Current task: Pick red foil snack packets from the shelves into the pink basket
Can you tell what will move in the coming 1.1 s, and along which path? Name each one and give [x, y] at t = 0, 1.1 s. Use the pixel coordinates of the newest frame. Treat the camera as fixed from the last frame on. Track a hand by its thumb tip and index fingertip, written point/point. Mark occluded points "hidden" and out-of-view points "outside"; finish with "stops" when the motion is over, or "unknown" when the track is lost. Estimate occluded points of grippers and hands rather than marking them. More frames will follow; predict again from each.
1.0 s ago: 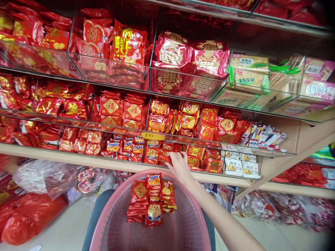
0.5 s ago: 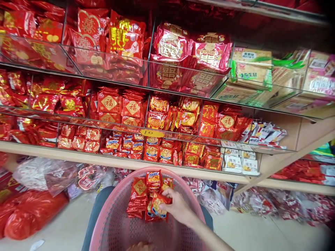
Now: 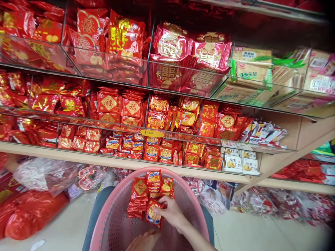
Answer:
left hand: outside/[165, 236] [159, 236]/[162, 230]

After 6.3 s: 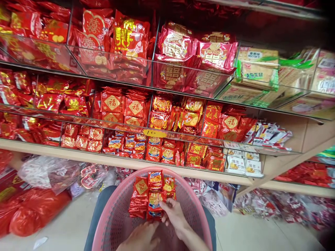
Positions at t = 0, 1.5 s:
left hand: [158, 241]/[163, 225] [158, 205]/[162, 192]
right hand: [160, 200]/[162, 206] [179, 196]/[168, 188]

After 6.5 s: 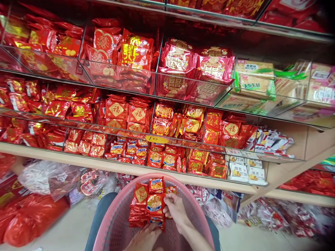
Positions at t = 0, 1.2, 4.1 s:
left hand: outside/[165, 234] [158, 213]/[165, 203] unknown
right hand: [163, 197]/[164, 198] [176, 206]/[166, 195] [158, 161]/[157, 155]

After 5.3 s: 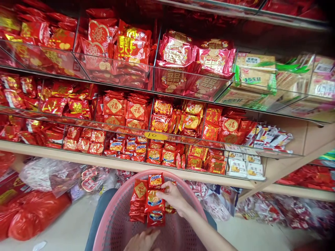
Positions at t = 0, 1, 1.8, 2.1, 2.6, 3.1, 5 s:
red snack packet with blue logo: [154, 199] [156, 197] [158, 193] stops
left hand: outside/[163, 233] [151, 211]/[156, 196] [156, 186]/[152, 176] [159, 185]/[155, 175] [159, 186]/[156, 175] [163, 216]/[165, 218] [165, 236]/[169, 227]
right hand: [157, 193]/[162, 188] [164, 191]/[165, 188] [169, 190]/[163, 176] [168, 191]/[162, 177] [168, 191]/[163, 177] [172, 198]/[166, 186] [204, 170]/[201, 170]

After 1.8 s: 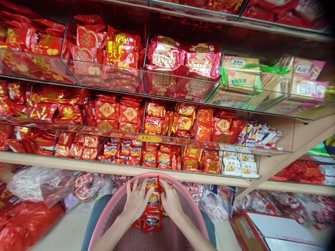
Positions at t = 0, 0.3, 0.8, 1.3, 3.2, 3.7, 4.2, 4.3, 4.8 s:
red and gold foil packet: hidden hidden hidden hidden [194, 176] [187, 189] [183, 199] [175, 217] outside
left hand: [152, 190]/[148, 179] [155, 189]/[151, 178] [155, 190]/[152, 178] [160, 221]/[161, 223] [162, 242]/[166, 232] [159, 241]/[165, 232] [159, 235]/[163, 230] [156, 230]/[160, 227] outside/[144, 245]
right hand: [165, 193]/[159, 180] [165, 194]/[159, 180] [164, 194]/[160, 180] [169, 201]/[163, 189] [199, 172]/[196, 171] [190, 183]/[188, 183] [185, 193]/[183, 192] [177, 208]/[176, 206] outside/[149, 247]

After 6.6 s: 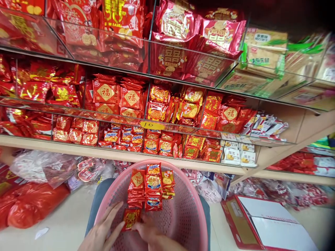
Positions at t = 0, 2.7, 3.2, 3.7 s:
red and gold foil packet: hidden hidden [201, 143] [202, 159]

